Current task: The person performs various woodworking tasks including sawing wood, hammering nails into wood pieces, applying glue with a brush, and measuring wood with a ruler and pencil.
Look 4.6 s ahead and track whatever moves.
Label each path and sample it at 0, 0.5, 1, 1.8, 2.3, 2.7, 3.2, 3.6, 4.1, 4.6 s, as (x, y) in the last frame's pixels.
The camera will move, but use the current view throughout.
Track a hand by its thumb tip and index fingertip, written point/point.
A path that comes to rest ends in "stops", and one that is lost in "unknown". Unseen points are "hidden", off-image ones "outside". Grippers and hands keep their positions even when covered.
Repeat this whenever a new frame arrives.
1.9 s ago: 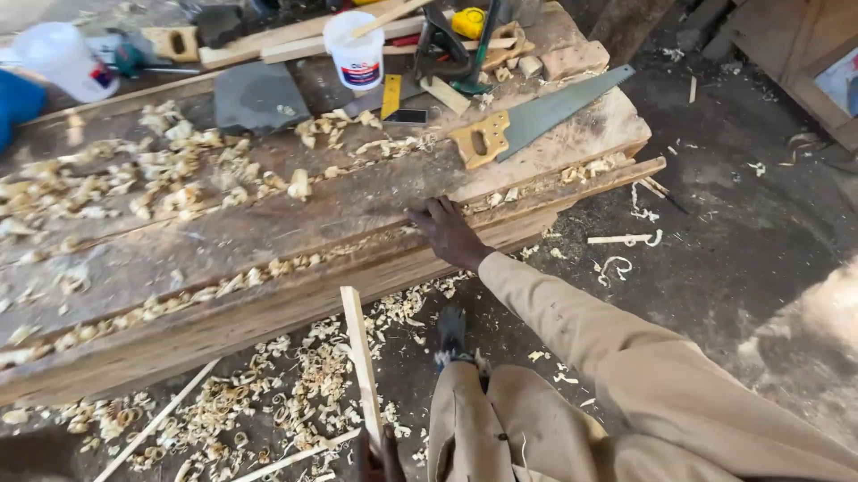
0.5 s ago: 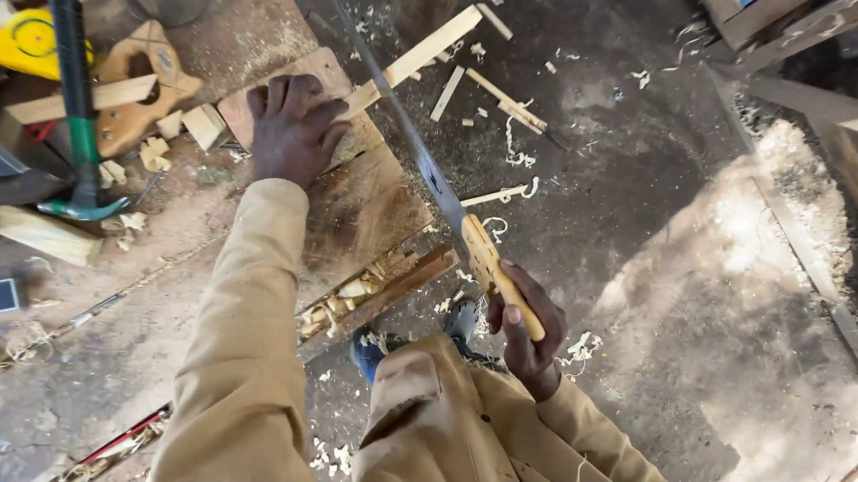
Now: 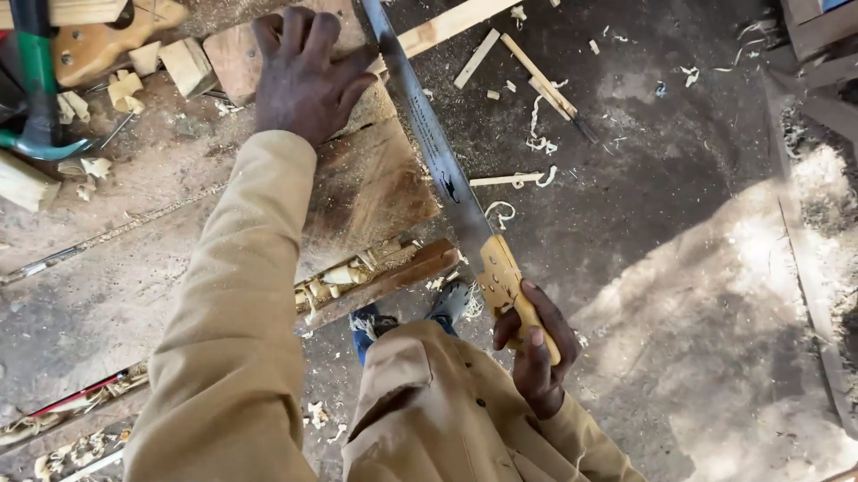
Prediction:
hand saw with light wooden handle: (449, 181) (443, 178) (430, 164) (421, 147) (430, 153) (413, 124) (372, 68) (393, 117) (383, 85) (355, 77)
left hand: (375, 77)/(376, 50) (365, 68)/(371, 43) (355, 66)/(361, 42) (371, 78)/(377, 58) (373, 69)/(379, 53) (357, 73)/(368, 56) (361, 56)/(334, 4) unknown
right hand: (537, 330)/(523, 287) (524, 317)/(515, 313) (513, 296)/(498, 261) (490, 256)/(478, 215) (505, 272)/(492, 234) (486, 224)/(477, 182) (438, 150)/(425, 102) (466, 231)/(451, 196) (463, 202)/(448, 169) (428, 165)/(402, 133)

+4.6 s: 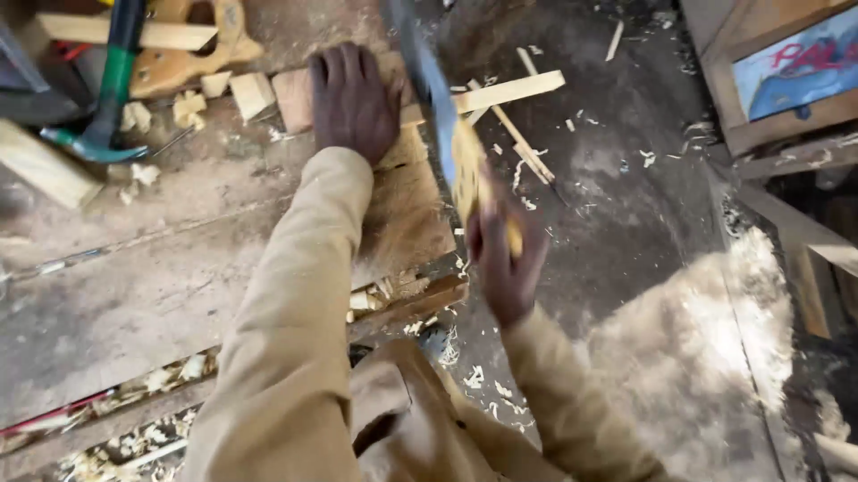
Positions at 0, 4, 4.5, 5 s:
hand saw with light wooden handle: (442, 120) (481, 252) (491, 195) (467, 152)
pale wood strip piece: (463, 102) (433, 101) (413, 117) (379, 153)
left hand: (396, 77)/(358, 50) (396, 76)/(358, 51) (397, 81)/(366, 48) (366, 169)/(376, 159)
right hand: (488, 199)/(463, 171) (556, 372)/(537, 351) (547, 296)/(534, 268) (498, 319)/(501, 274)

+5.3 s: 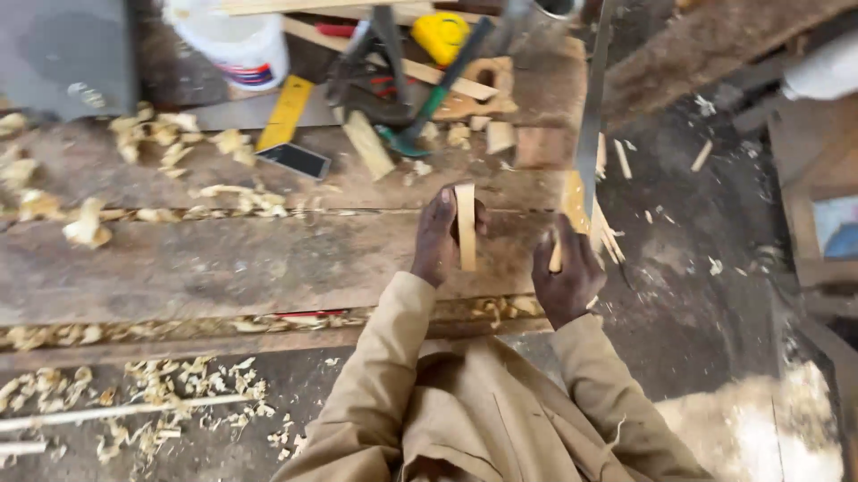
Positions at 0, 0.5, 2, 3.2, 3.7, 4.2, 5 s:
hand saw with light wooden handle: (587, 141) (529, 141) (549, 131) stops
pale wood strip piece: (465, 228) (390, 241) (367, 255) (365, 257) (369, 256) (369, 257) (373, 250)
shiny metal tin can: (539, 20) (539, 20) (530, 21) (557, 32) (557, 39) (534, 37) (534, 37)
bunch of small nails: hidden hidden hidden hidden hidden outside (470, 170)
left hand: (455, 196)/(479, 182) (335, 219)/(340, 195) (442, 217)/(439, 218) (435, 224)/(431, 226) (432, 220)/(433, 221) (432, 226)/(432, 223) (441, 211)/(438, 205)
right hand: (555, 237)/(560, 215) (495, 218)/(492, 210) (549, 22)/(554, 22) (609, 23)/(609, 23) (579, 31)/(588, 40) outside (475, 167)/(467, 154)

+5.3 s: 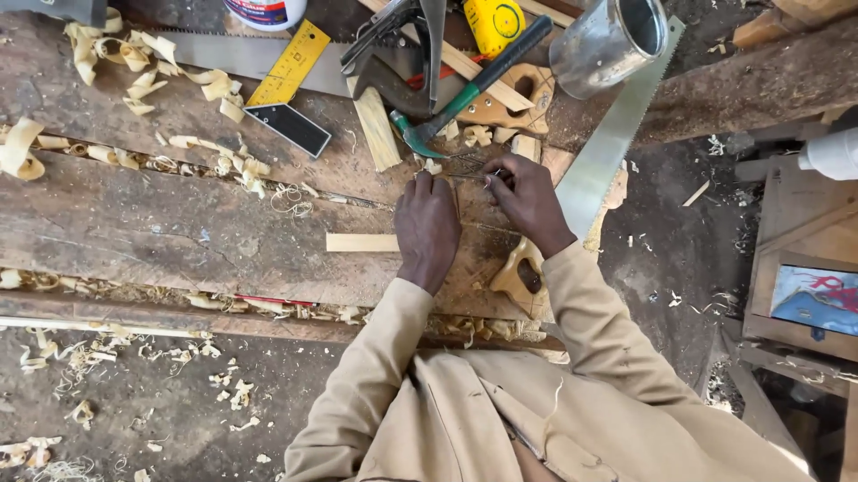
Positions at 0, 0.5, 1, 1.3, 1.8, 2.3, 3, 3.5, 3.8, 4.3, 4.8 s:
pale wood strip piece: (365, 242) (402, 243) (408, 245) (405, 246) (346, 241) (345, 242) (380, 246) (423, 249) (423, 249) (423, 249) (366, 245)
green and black claw hammer: (469, 91) (462, 97) (530, 159) (505, 244) (459, 290) (453, 284) (476, 273) (527, 296) (522, 304) (505, 304) (438, 299)
left hand: (444, 201)/(442, 194) (374, 218)/(382, 204) (398, 241)/(399, 235) (412, 242)/(418, 240) (412, 244)/(418, 252) (404, 244)/(419, 253) (408, 243)/(419, 247) (453, 161)/(465, 164) (447, 162)/(472, 154) (368, 215)/(378, 210) (338, 250)/(346, 248)
right hand: (485, 175)/(482, 166) (496, 86)/(485, 70) (552, 188)/(569, 178) (509, 301)/(512, 292) (472, 341)/(474, 295) (469, 341)/(467, 299) (496, 332)/(496, 288) (540, 354)/(558, 312) (536, 359)/(553, 316) (512, 365)/(527, 323) (443, 368)/(438, 314)

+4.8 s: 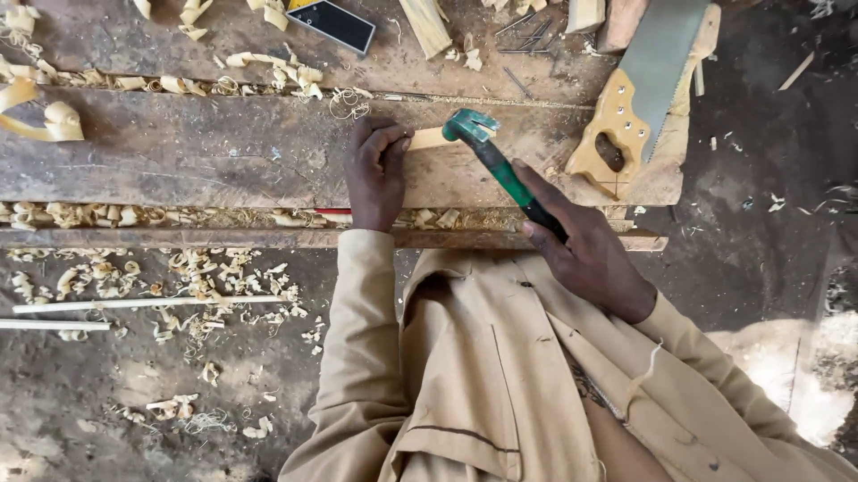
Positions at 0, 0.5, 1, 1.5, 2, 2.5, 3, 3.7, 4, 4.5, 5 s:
pale wood strip piece: (426, 138) (450, 134) (448, 133) (451, 141) (445, 146) (350, 137) (287, 131) (241, 77) (203, 68) (211, 14) (241, 21)
green and black claw hammer: (509, 181) (474, 171) (466, 158) (473, 174) (505, 130) (482, 101) (506, 135) stops
left hand: (400, 135)/(409, 131) (402, 130)/(410, 135) (403, 132)/(409, 136) (404, 133)/(412, 137) (392, 136)/(405, 133) (380, 123)/(326, 96) (268, 144)/(254, 99) (149, 46)/outside (106, 34)/outside outside outside
right hand: (530, 221)/(517, 163) (494, 212)/(475, 162) (486, 207)/(470, 151) (494, 211)/(486, 161) (537, 161)/(522, 107) (486, 51)/(479, 31) outside outside outside outside outside

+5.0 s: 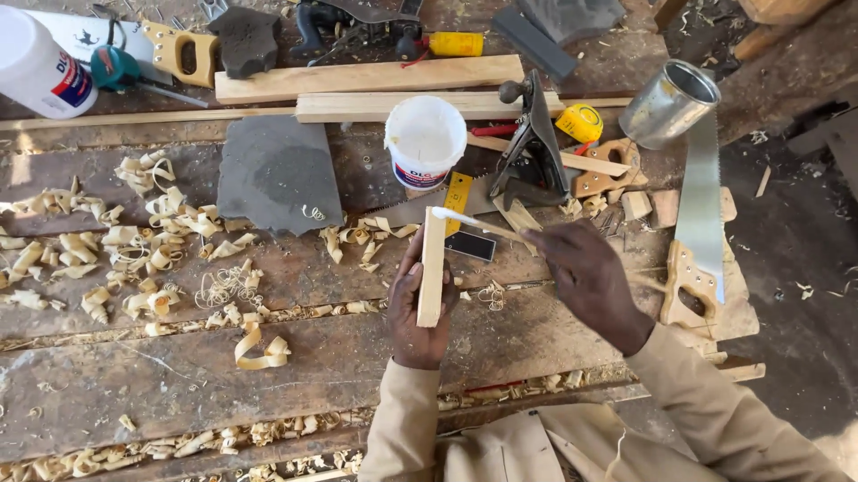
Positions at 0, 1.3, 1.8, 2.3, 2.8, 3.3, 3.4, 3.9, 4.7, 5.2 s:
pale wood strip piece: (432, 266) (442, 293) (445, 294) (441, 292) (437, 298) (444, 286) (440, 289) (430, 282) (402, 285) (400, 292)
long wooden glue stick: (536, 242) (548, 290) (550, 281) (539, 333) (540, 363) (544, 357) (547, 345) (556, 344) (541, 357) (540, 357)
left hand: (420, 271)/(426, 225) (430, 299)/(438, 249) (432, 298)/(440, 246) (430, 296)/(435, 248) (427, 297)/(435, 249) (429, 293)/(431, 242) (428, 292)/(430, 242) (413, 288)/(399, 255) (395, 299)/(370, 273) (393, 310)/(364, 278)
right hand: (546, 251)/(526, 234) (562, 307)/(543, 288) (570, 298)/(548, 281) (551, 343)/(530, 330) (556, 365)/(535, 354) (558, 361)/(535, 347) (562, 353)/(538, 339) (566, 357)/(542, 338) (546, 363)/(527, 351) (546, 366)/(523, 354)

